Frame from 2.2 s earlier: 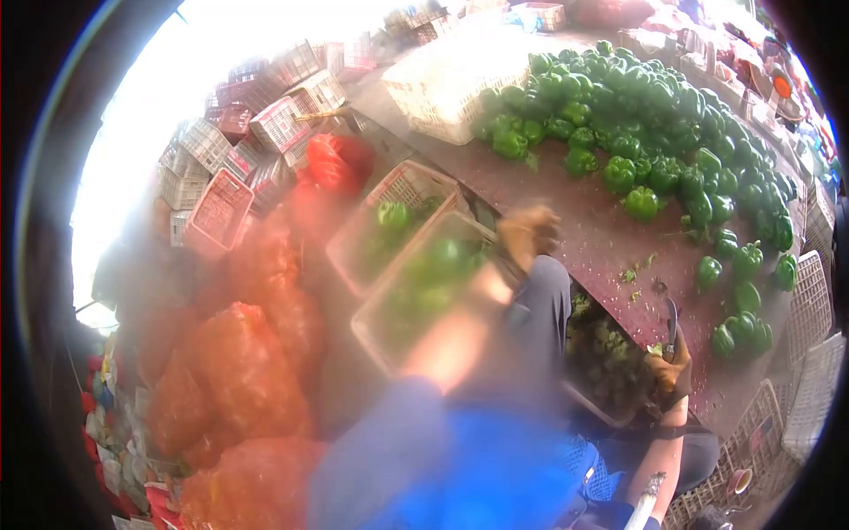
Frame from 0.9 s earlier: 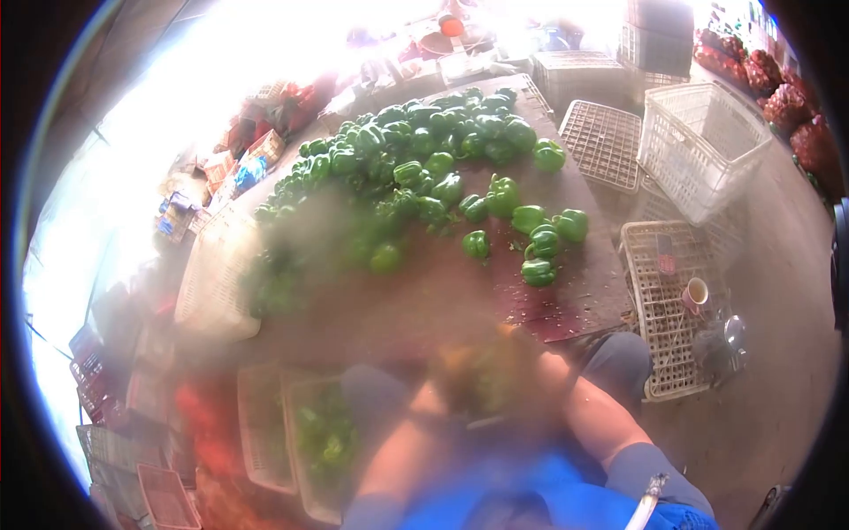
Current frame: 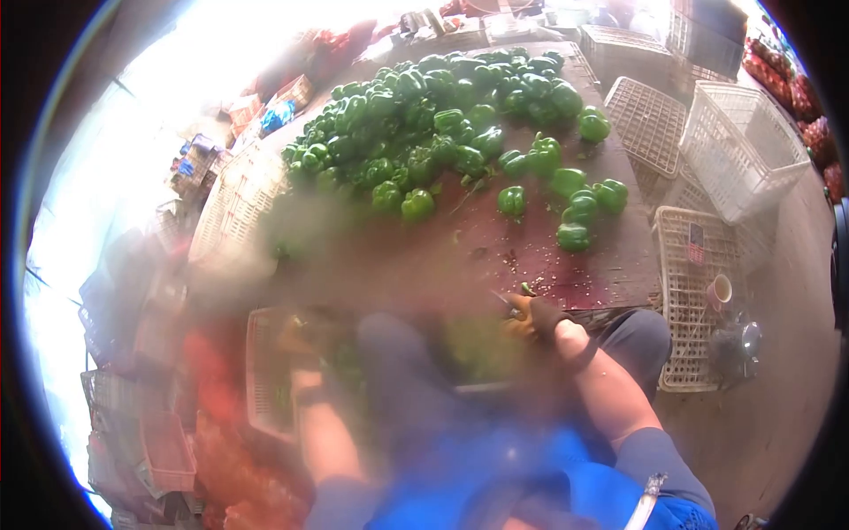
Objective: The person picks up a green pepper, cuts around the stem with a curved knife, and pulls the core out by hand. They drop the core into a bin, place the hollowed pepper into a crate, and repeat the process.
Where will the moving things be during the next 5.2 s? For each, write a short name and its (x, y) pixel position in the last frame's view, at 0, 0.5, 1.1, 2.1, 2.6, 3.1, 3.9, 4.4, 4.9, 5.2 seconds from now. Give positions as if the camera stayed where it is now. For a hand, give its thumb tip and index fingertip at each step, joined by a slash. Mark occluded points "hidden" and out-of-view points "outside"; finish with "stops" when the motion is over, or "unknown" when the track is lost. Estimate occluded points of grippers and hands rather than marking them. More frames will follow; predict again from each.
curved knife: (505, 301) (515, 275) (557, 265) (571, 223) (534, 246) (523, 265) (556, 235) (560, 231) (552, 235) (553, 235)
green bell pepper: (543, 156) (543, 156) (554, 156) (518, 191) (513, 261) (506, 250) (523, 271) stops
left hand: (304, 321)/(301, 319) (306, 321)/(304, 316) (561, 156)/(565, 131) (524, 198)/(512, 160) (523, 269)/(496, 243) (513, 244)/(493, 241) (530, 278)/(539, 262) (521, 289)/(531, 267) (514, 290)/(523, 261) (527, 292)/(506, 245)
right hand: (503, 327)/(500, 307) (521, 300)/(515, 271) (553, 275)/(552, 254) (576, 251)/(576, 234) (543, 262)/(542, 248) (530, 282)/(533, 266) (534, 272)/(537, 260) (543, 268)/(540, 259) (549, 256)/(538, 261) (533, 263)/(535, 255)

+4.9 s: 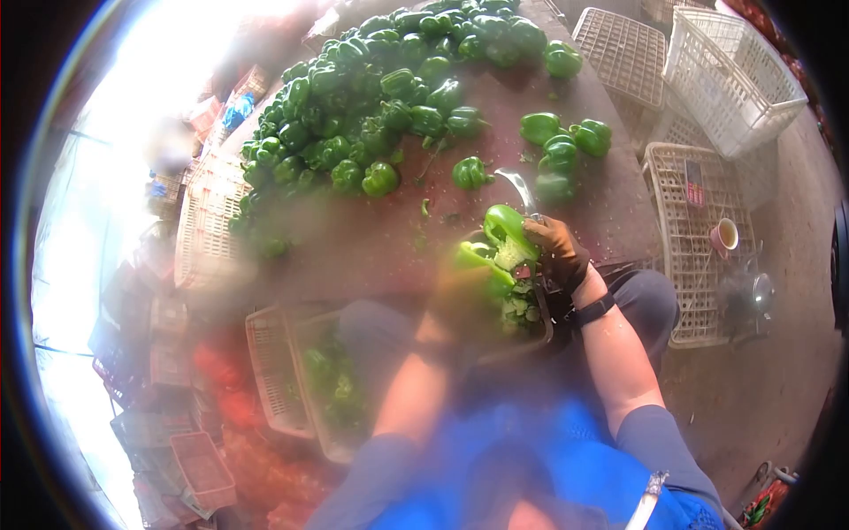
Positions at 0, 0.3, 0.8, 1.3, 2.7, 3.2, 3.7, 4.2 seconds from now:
curved knife: (525, 196) (527, 195) (522, 198) (515, 198) (477, 263) (528, 194) (512, 218) (512, 220)
green bell pepper: (499, 242) (496, 235) (501, 255) (488, 264) hidden hidden hidden hidden
small green bell pepper: (470, 174) (470, 174) (470, 174) (470, 174) (470, 174) (477, 170) (499, 217) (496, 215)
left hand: (485, 270)/(494, 232) (504, 265)/(472, 216) (500, 268)/(486, 223) (476, 263)/(498, 244) (276, 299)/(283, 289) (474, 187)/(472, 155) (497, 212)/(495, 215) (504, 221)/(490, 207)
right hand: (524, 222)/(513, 227) (506, 231)/(509, 220) (510, 251)/(512, 208) (506, 252)/(500, 216) (487, 292)/(484, 278) (520, 224)/(522, 214) (514, 241)/(515, 225) (517, 245)/(518, 229)

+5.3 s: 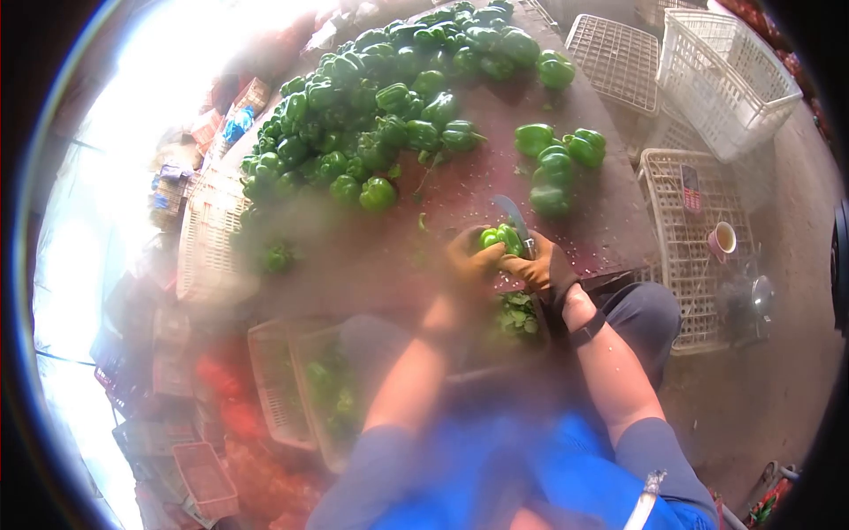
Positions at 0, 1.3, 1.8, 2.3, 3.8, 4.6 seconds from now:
curved knife: (519, 223) (508, 222) (506, 222) (492, 235) (504, 212) (495, 239)
small green bell pepper: (501, 242) (495, 276) (487, 282) (485, 288) (321, 329) hidden
left hand: (498, 244)/(494, 230) (493, 262)/(502, 248) (478, 265)/(500, 255) (477, 263)/(501, 256) (308, 320)/(318, 305) (477, 296)/(483, 273)
right hand: (497, 259)/(502, 241) (500, 263)/(499, 240) (497, 261)/(494, 249) (497, 275)/(491, 253) (501, 267)/(492, 256) (486, 288)/(478, 268)

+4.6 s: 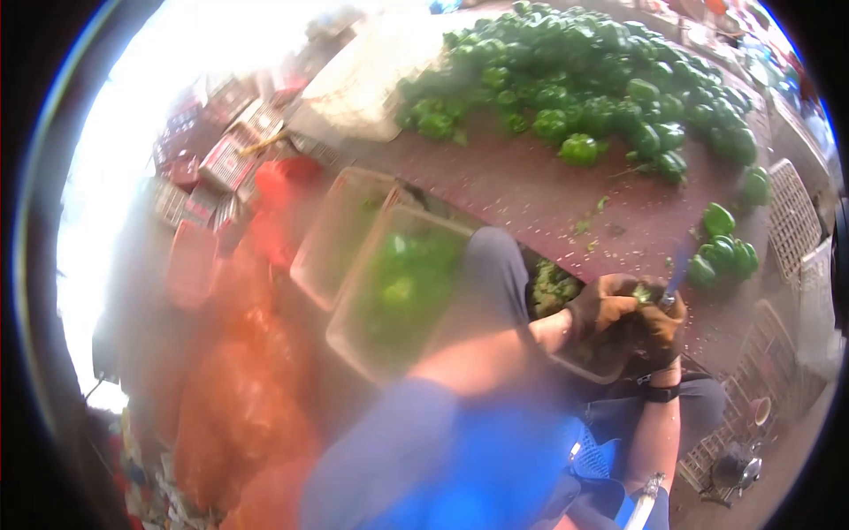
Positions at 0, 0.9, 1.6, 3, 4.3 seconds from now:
curved knife: (677, 274) (641, 283) (723, 277) (674, 278) (715, 296)
green bell pepper: (718, 253) (718, 253) (718, 253) (669, 232) (680, 292)
left hand: (639, 304)/(650, 291) (495, 223)/(499, 208) (694, 246)/(698, 219) (675, 242)/(665, 219) (686, 285)/(693, 283)
right hand: (642, 303)/(646, 283) (627, 314)/(630, 302) (699, 292)/(701, 279) (666, 302)/(674, 284) (668, 313)/(687, 293)

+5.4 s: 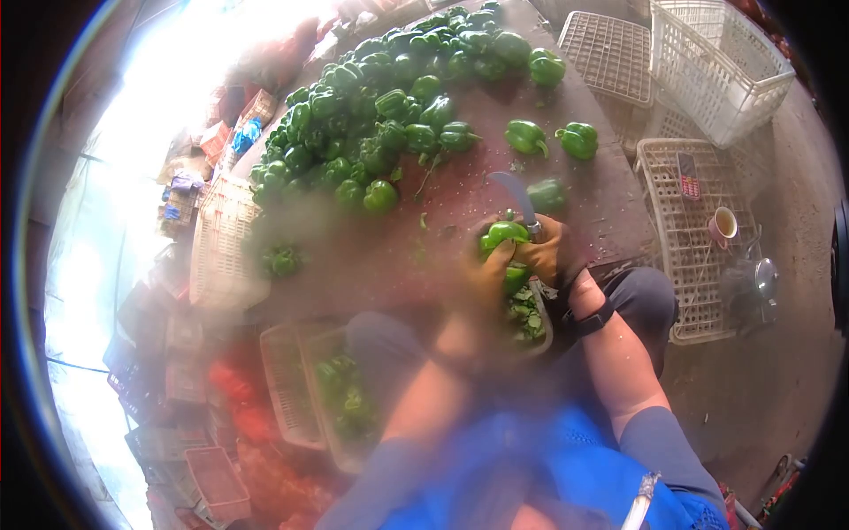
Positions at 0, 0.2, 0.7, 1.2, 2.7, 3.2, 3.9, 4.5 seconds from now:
curved knife: (523, 203) (519, 203) (535, 190) (545, 185) (519, 200) (478, 262) (509, 225) (587, 187)
green bell pepper: (505, 252) (507, 256) (510, 242) (503, 242) (451, 255) (258, 349) hidden hidden
left hand: (506, 240)/(496, 220) (503, 242)/(503, 230) (506, 234)/(503, 222) (494, 236)/(492, 225) (451, 236)/(449, 228) (258, 346)/(265, 333) (415, 225)/(410, 210) (541, 205)/(531, 182)
right hand: (509, 239)/(509, 231) (510, 238)/(511, 229) (514, 226)/(517, 225) (520, 224)/(520, 222) (499, 246)/(504, 235) (496, 299)/(489, 280) (511, 259)/(511, 246) (569, 220)/(572, 207)

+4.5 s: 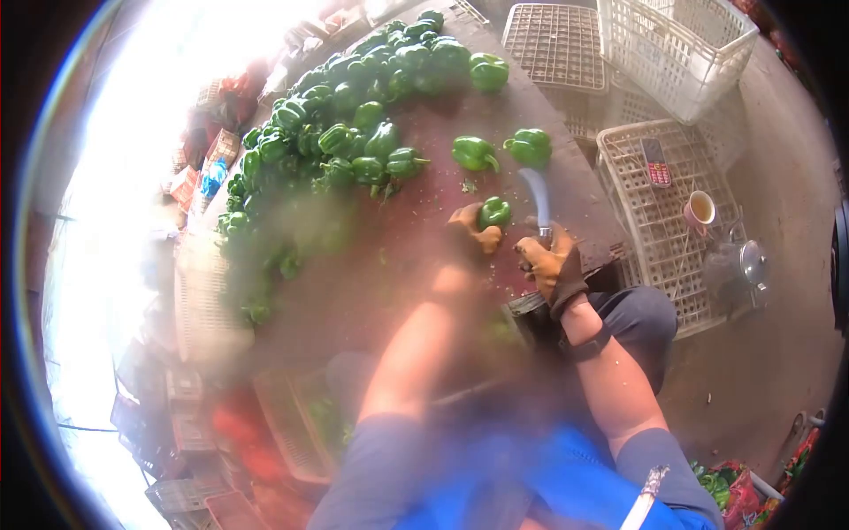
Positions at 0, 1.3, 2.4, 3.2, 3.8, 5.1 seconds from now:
curved knife: (540, 201) (498, 230) (472, 245) (436, 298) (455, 260) (491, 222)
green bell pepper: (494, 213) (470, 264) (454, 296) (292, 372) hidden hidden
green bell pepper: (472, 154) (472, 154) (472, 154) (472, 154) (472, 154) (474, 232)
left hand: (495, 226)/(482, 203) (461, 280)/(465, 264) (443, 291)/(456, 275) (291, 376)/(278, 363) (315, 334)/(308, 320) (474, 248)/(463, 230)
right hand: (522, 242)/(527, 225) (480, 268)/(479, 256) (465, 291)/(459, 277) (452, 323)/(453, 316) (456, 288)/(459, 278) (492, 250)/(494, 248)

